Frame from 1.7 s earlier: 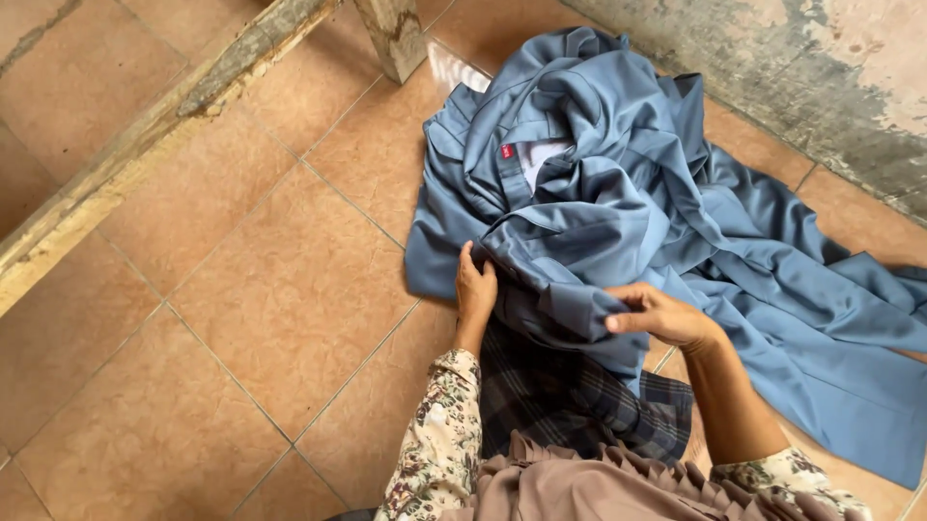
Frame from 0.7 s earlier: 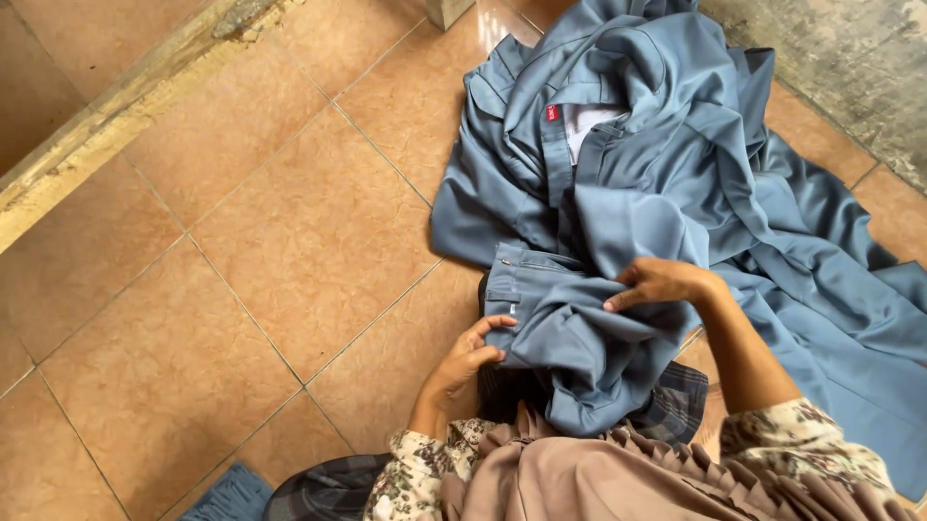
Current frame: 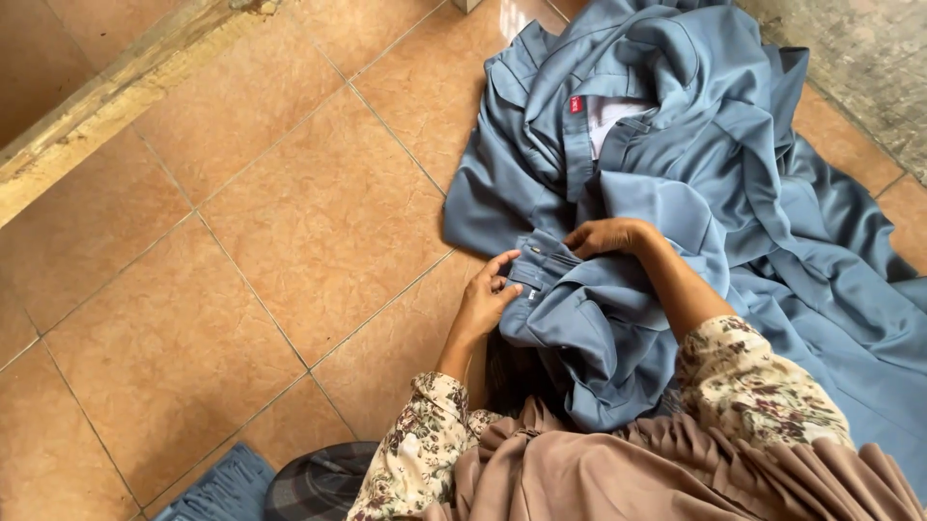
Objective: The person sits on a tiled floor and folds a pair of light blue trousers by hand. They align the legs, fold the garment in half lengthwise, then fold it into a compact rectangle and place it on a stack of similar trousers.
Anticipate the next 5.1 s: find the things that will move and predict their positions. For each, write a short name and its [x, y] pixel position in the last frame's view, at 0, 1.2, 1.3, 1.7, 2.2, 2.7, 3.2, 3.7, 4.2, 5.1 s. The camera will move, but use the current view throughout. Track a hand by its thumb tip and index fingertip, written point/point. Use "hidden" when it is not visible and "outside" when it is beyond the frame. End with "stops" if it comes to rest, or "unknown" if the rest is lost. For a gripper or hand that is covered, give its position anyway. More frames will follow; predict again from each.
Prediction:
light blue trousers: [605, 307] [556, 226] [560, 225] [518, 242] [485, 275] [455, 260] [398, 335] [431, 334] [414, 334] [335, 355]
left hand: [520, 289]/[517, 251] [438, 297]/[413, 312] [439, 296]/[414, 306] [379, 278]/[346, 282] [355, 332]/[351, 329] [315, 302]/[295, 317] [227, 384]/[208, 401] [293, 391]/[287, 421] [271, 385]/[292, 392] [242, 446]/[199, 454]
right hand: [560, 268]/[550, 262] [495, 223]/[498, 198] [499, 216]/[502, 204] [429, 242]/[423, 242] [397, 304]/[391, 312] [449, 304]/[442, 313] [446, 381]/[411, 372] [452, 381]/[443, 375] [394, 384]/[395, 375] [399, 358]/[376, 350]

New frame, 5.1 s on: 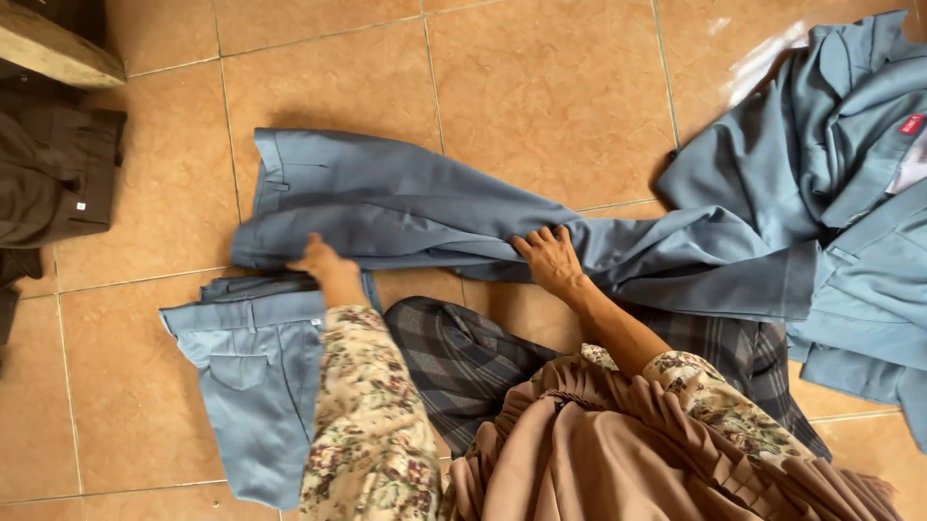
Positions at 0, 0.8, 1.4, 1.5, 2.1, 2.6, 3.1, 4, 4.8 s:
light blue trousers: [471, 224] [480, 229] [418, 212] [413, 223] [423, 223] [422, 211] [418, 211] [424, 194] [403, 203]
left hand: [345, 255]/[306, 240] [405, 231]/[422, 222] [315, 255]/[312, 232] [332, 256]/[326, 234] [495, 226]/[498, 220] [400, 167]/[382, 151] [481, 214]/[485, 192] [474, 178]/[478, 171] [423, 230]/[411, 211]
right hand: [529, 260]/[513, 241] [636, 276]/[631, 234] [579, 250]/[560, 227] [595, 275]/[570, 243] [609, 236]/[637, 219] [652, 192]/[665, 182] [611, 218]/[614, 199] [621, 223]/[629, 196] [571, 144]/[576, 146]

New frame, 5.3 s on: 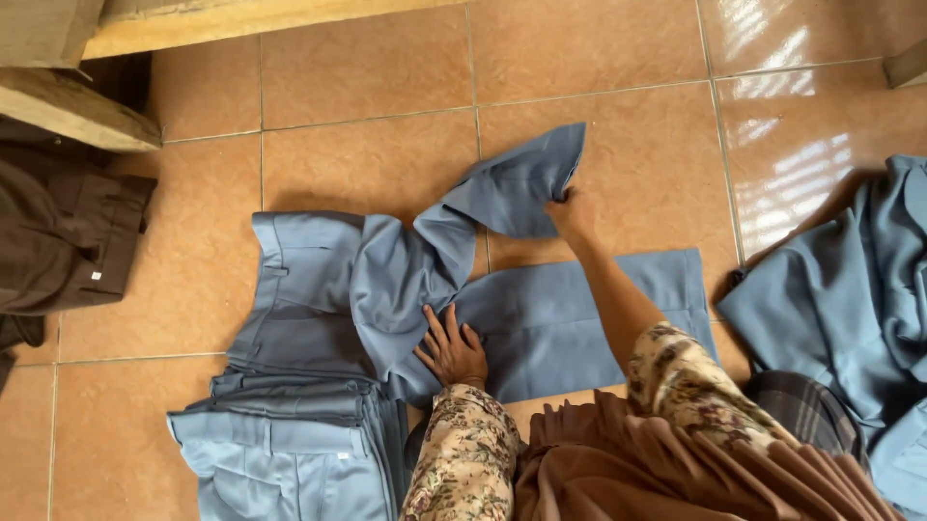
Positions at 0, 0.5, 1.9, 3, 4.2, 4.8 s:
light blue trousers: [427, 292] [455, 285] [466, 317] [464, 308] [471, 300] [475, 310]
left hand: [461, 326]/[450, 305] [462, 316]/[449, 300] [372, 334]/[376, 326] [402, 273]/[403, 270] [457, 356]/[442, 361] [465, 360]/[450, 361]
right hand: [546, 205]/[558, 198] [778, 219]/[817, 156] [713, 243]/[719, 234] [752, 228]/[748, 219] [700, 323]/[708, 301] [682, 312]/[709, 300]

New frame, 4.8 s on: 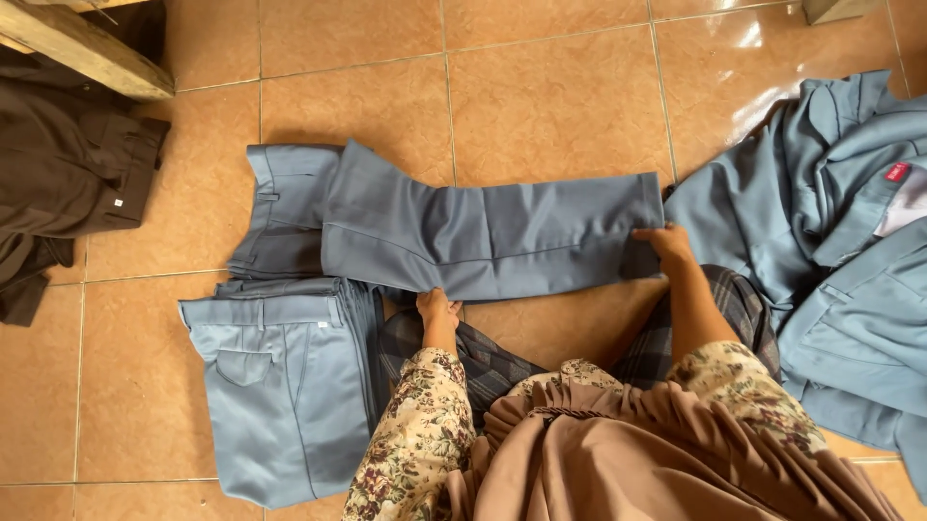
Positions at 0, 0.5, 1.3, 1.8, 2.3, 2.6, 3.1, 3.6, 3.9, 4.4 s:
light blue trousers: [446, 239] [509, 229] [519, 227] [527, 220] [536, 259] [498, 259] [464, 240] [466, 237] [468, 238] [548, 253]
left hand: [438, 284]/[426, 290] [489, 275]/[487, 280] [421, 271]/[417, 279] [544, 248]/[545, 231] [618, 259]/[613, 234] [589, 357]/[593, 339] [550, 336]/[556, 340] [463, 278]/[454, 258] [465, 286]/[465, 270] [558, 335]/[551, 295]
right hand: [628, 233]/[655, 225] [773, 221]/[802, 203] [789, 236]/[811, 240] [871, 228]/[885, 208] [853, 296]/[856, 255] [687, 202]/[702, 173] [573, 270]/[572, 251] [617, 316]/[642, 288] [607, 307]/[628, 293] [680, 277]/[683, 243]

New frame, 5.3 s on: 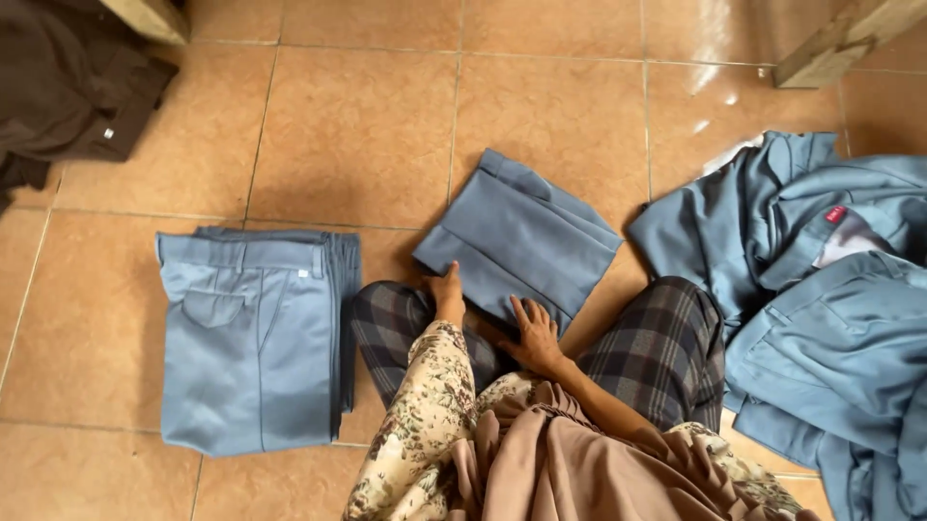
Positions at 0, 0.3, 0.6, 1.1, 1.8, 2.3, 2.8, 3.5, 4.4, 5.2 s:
light blue trousers: [521, 243] [522, 242] [468, 236] [514, 221] [510, 226] [506, 224] [510, 216] [519, 213] [521, 225] [533, 217]
left hand: [454, 259]/[425, 272] [465, 257]/[430, 260] [477, 202]/[424, 173] [481, 218]/[471, 202] [442, 277]/[439, 270] [459, 269]/[448, 268] [431, 264]/[435, 267] [444, 254]/[438, 269] [459, 262]/[450, 270] [462, 259]/[454, 264]
right hand: [499, 345]/[511, 295] [512, 338]/[523, 285] [516, 311]/[505, 290] [592, 285]/[603, 271] [587, 275]/[583, 272] [569, 279]/[571, 278] [593, 267]/[589, 268] [592, 243]/[593, 247] [577, 218]/[593, 220] [592, 254]/[605, 251]

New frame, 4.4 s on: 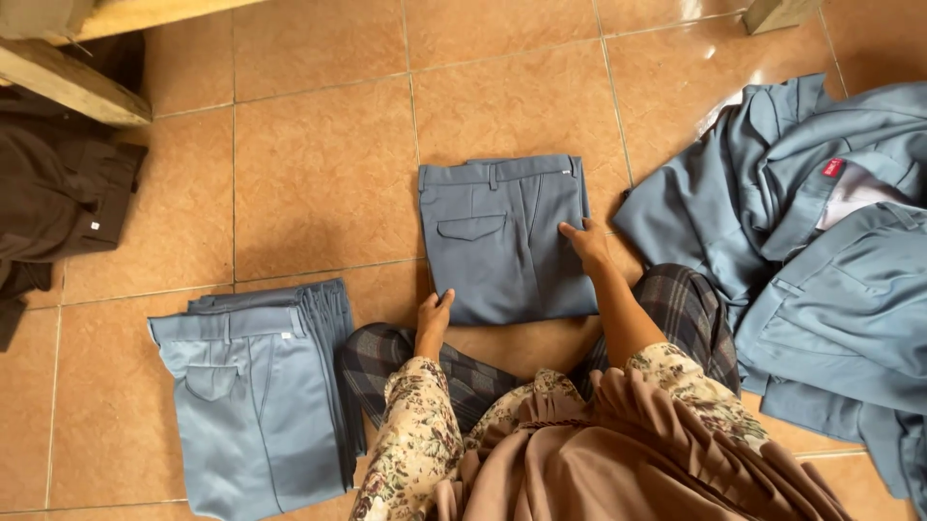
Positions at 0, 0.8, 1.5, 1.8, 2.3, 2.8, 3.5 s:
light blue trousers: [507, 240] [520, 227] [525, 230] [525, 227] [523, 229] [513, 243] [503, 286]
left hand: [451, 290]/[446, 296] [456, 283]/[450, 288] [474, 305]/[458, 306] [459, 304]/[451, 310] [453, 294]/[447, 299] [500, 290]/[483, 311] [482, 319]/[465, 309]
right hand: [562, 224]/[581, 220] [586, 256]/[600, 248] [606, 270]/[605, 277] [605, 265]/[606, 269] [589, 293]/[605, 267] [551, 331]/[566, 314] [575, 253]/[579, 254]

